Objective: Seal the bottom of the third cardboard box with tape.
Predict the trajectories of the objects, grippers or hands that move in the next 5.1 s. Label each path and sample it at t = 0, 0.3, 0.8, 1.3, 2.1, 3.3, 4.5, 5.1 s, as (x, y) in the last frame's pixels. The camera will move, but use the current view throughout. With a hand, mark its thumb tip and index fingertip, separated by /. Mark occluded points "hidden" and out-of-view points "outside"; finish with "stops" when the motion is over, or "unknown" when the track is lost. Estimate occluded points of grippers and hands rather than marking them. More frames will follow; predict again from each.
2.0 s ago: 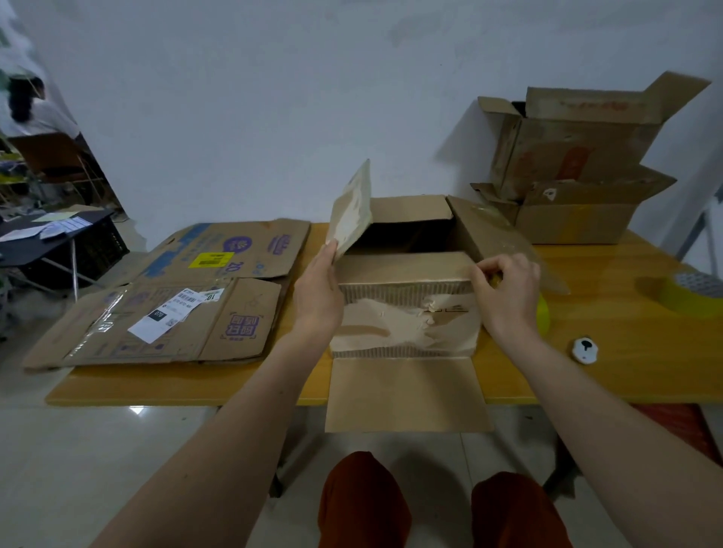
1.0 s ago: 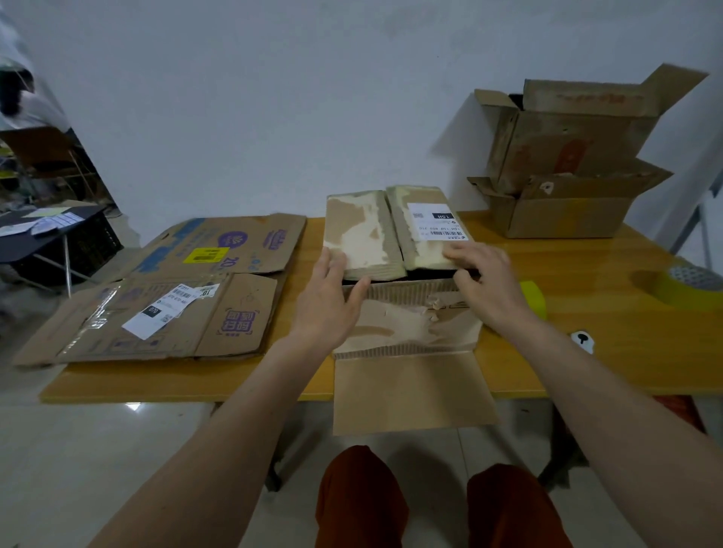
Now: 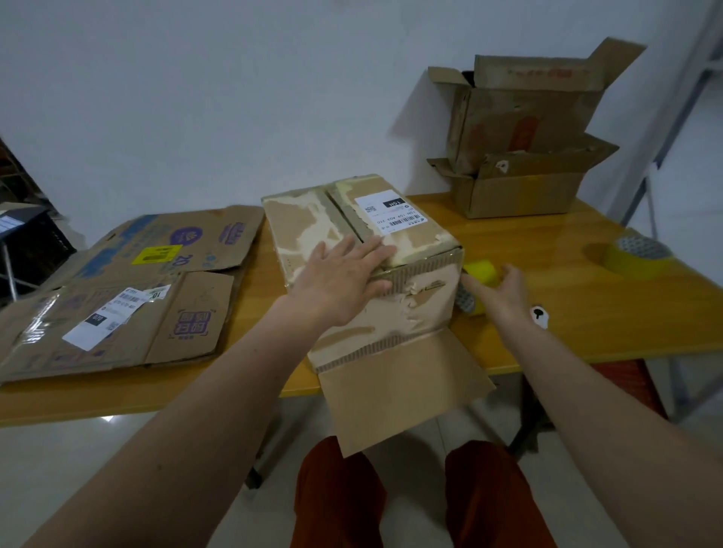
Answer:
worn cardboard box with white label: (371, 277) (369, 271) (367, 258) (351, 264) (377, 272) (389, 291) stops
yellow tape roll: (479, 287) (487, 280) (527, 176) (423, 182) (451, 179) (422, 165) (314, 209) (311, 215)
left hand: (390, 278)/(393, 240) (393, 269)/(394, 233) (428, 249)/(416, 224) (359, 214)/(349, 208) (315, 229)/(274, 224) (403, 212)/(401, 214) (242, 246)/(252, 251) (248, 247)/(259, 265)
right hand: (459, 273)/(501, 264) (476, 285)/(492, 285) (529, 184)/(522, 178) (441, 172)/(449, 198) (471, 167)/(473, 178) (452, 138)/(432, 158) (349, 190)/(342, 199) (352, 211)/(346, 206)

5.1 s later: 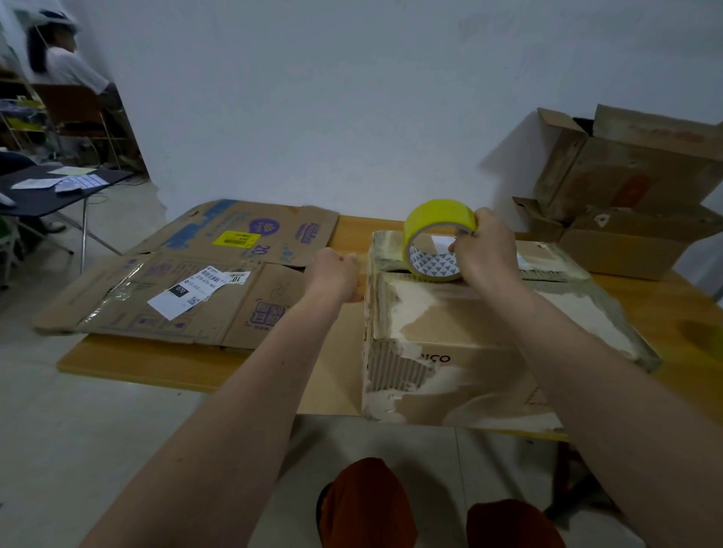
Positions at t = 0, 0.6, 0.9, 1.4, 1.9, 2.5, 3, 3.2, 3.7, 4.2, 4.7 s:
worn cardboard box with white label: (486, 330) (486, 330) (486, 330) (496, 333) (496, 332) (494, 335) (498, 338) (498, 336) (502, 335) (504, 332) (498, 331)
yellow tape roll: (439, 240) (434, 245) (438, 245) (437, 250) (481, 250) (523, 253) (525, 253) (537, 253) (556, 256) (594, 261) (591, 261)
left hand: (348, 255)/(355, 274) (359, 271)/(360, 288) (356, 284)/(349, 295) (438, 312)/(399, 251) (434, 308)/(392, 253) (458, 309)/(401, 258) (464, 361)/(414, 263) (464, 358)/(409, 262) (464, 355)/(408, 262) (482, 349)/(422, 257) (476, 293)/(408, 256)
right hand: (467, 240)/(462, 234) (459, 238)/(462, 237) (464, 239)/(468, 236) (455, 251)/(450, 244) (503, 246)/(504, 235) (546, 257)/(543, 244) (552, 250)/(545, 247) (574, 248)/(558, 232) (578, 256)/(575, 264) (604, 263)/(600, 269) (604, 261)/(597, 267)

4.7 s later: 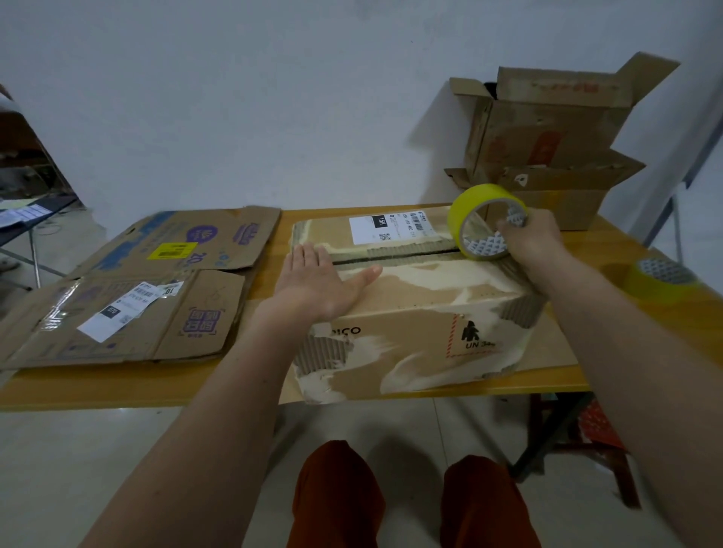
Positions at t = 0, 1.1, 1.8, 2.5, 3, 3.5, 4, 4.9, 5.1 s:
worn cardboard box with white label: (410, 303) (413, 299) (408, 300) (411, 303) (412, 301) (411, 304) (414, 296) (393, 269) (387, 267)
yellow tape roll: (487, 223) (547, 241) (534, 250) (517, 264) stops
left hand: (376, 270)/(319, 244) (373, 271)/(316, 243) (445, 270)/(400, 239) (384, 271)/(347, 243) (357, 271)/(337, 249) (343, 271)/(315, 246) (351, 263)/(323, 239) (416, 276)/(411, 247) (501, 295)/(473, 257)
right hand: (501, 221)/(499, 227) (556, 240)/(552, 236) (509, 238)/(485, 225) (468, 257)/(463, 254) (382, 265)/(389, 271) (420, 264)/(434, 282) (422, 258)/(451, 245) (494, 257)/(485, 275) (508, 249)/(487, 240)

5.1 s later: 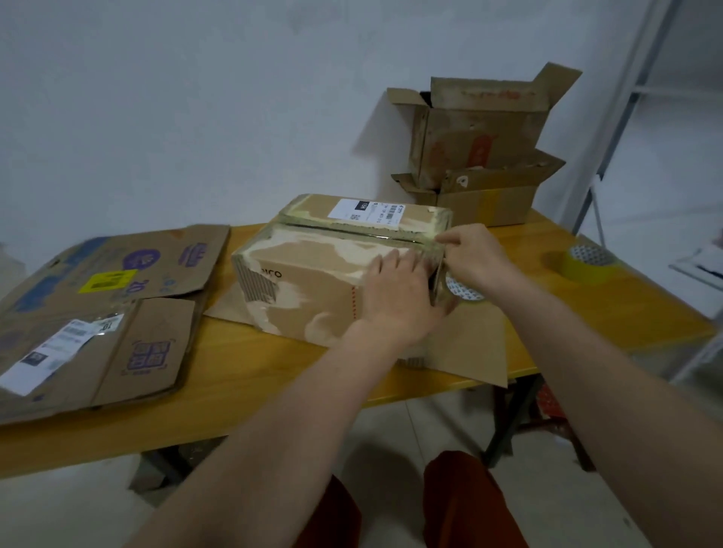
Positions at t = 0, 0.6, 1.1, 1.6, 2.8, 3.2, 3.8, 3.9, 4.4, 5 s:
worn cardboard box with white label: (345, 277) (375, 271) (361, 272) stops
yellow tape roll: (464, 285) (388, 322) (360, 320) (360, 320) (362, 322) (358, 323) (365, 351) (365, 350) (361, 358) (211, 319)
small white cutter: (531, 323) (531, 323) (531, 323) hidden (399, 248) (361, 247) (366, 262) (366, 289) (397, 292) (380, 261)
left hand: (455, 293)/(426, 259) (316, 287)/(336, 266) (362, 279)/(364, 268) (502, 339)/(503, 316) (352, 278)/(338, 293) (363, 289)/(361, 295) (365, 306)/(362, 316) (364, 306)/(362, 314) (361, 313)/(360, 320) (254, 287)/(219, 284)
right hand: (456, 249)/(437, 242) (427, 264)/(416, 250) (412, 277)/(404, 259) (535, 316)/(524, 298) (391, 251)/(397, 250) (361, 249)/(362, 249) (366, 267)/(362, 258) (371, 291)/(365, 280) (403, 295)/(400, 287) (379, 245)/(347, 207)

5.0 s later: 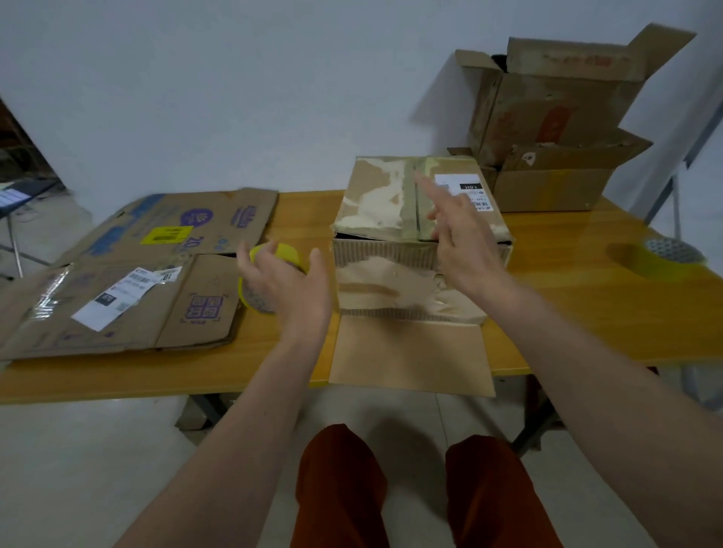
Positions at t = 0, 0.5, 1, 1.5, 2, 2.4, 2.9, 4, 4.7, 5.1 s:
yellow tape roll: (269, 277) (298, 261) (293, 264) (279, 228) (426, 316) (461, 336) (467, 348) (465, 269) (452, 229) (422, 203)
small white cutter: (443, 233) (431, 206) (473, 197) (490, 191) (554, 272) (552, 315) (561, 319) stops
left hand: (311, 250)/(277, 243) (351, 217)/(300, 229) (352, 220)/(290, 233) (351, 217)/(273, 202) (418, 276)/(423, 275) (449, 289)/(456, 293) (447, 297)/(456, 293) (406, 242)/(413, 244) (329, 220)/(340, 241) (317, 212)/(320, 236)
right hand: (444, 216)/(415, 172) (396, 259)/(411, 211) (434, 260)/(452, 192) (457, 220)/(462, 185) (541, 280)/(533, 282) (544, 316)/(562, 312) (466, 291)/(466, 294) (446, 322)/(458, 269) (475, 226)/(471, 215) (442, 187)/(442, 194)

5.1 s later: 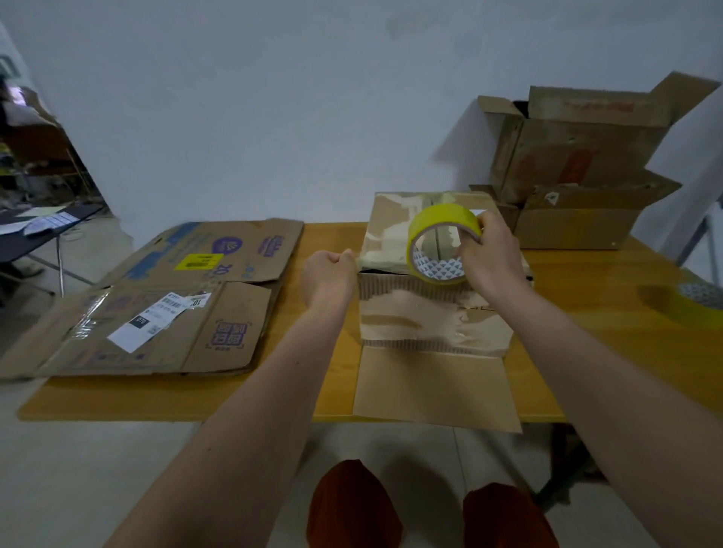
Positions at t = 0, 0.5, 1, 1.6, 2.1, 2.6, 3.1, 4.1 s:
yellow tape roll: (444, 244) (439, 249) (438, 250) (462, 254) (509, 251) (536, 251) (557, 254) (568, 299)
left hand: (342, 249)/(344, 273) (347, 262)/(345, 283) (363, 283)/(353, 237) (380, 307)/(371, 250) (398, 288)/(383, 240) (406, 301)/(396, 245) (455, 299)/(431, 241) (460, 313)/(438, 247)
right hand: (464, 229)/(464, 235) (466, 233)/(467, 236) (465, 238)/(466, 235) (489, 242)/(479, 234) (525, 244)/(523, 241) (566, 248)/(544, 213) (577, 255)/(566, 247) (589, 295)/(582, 287)

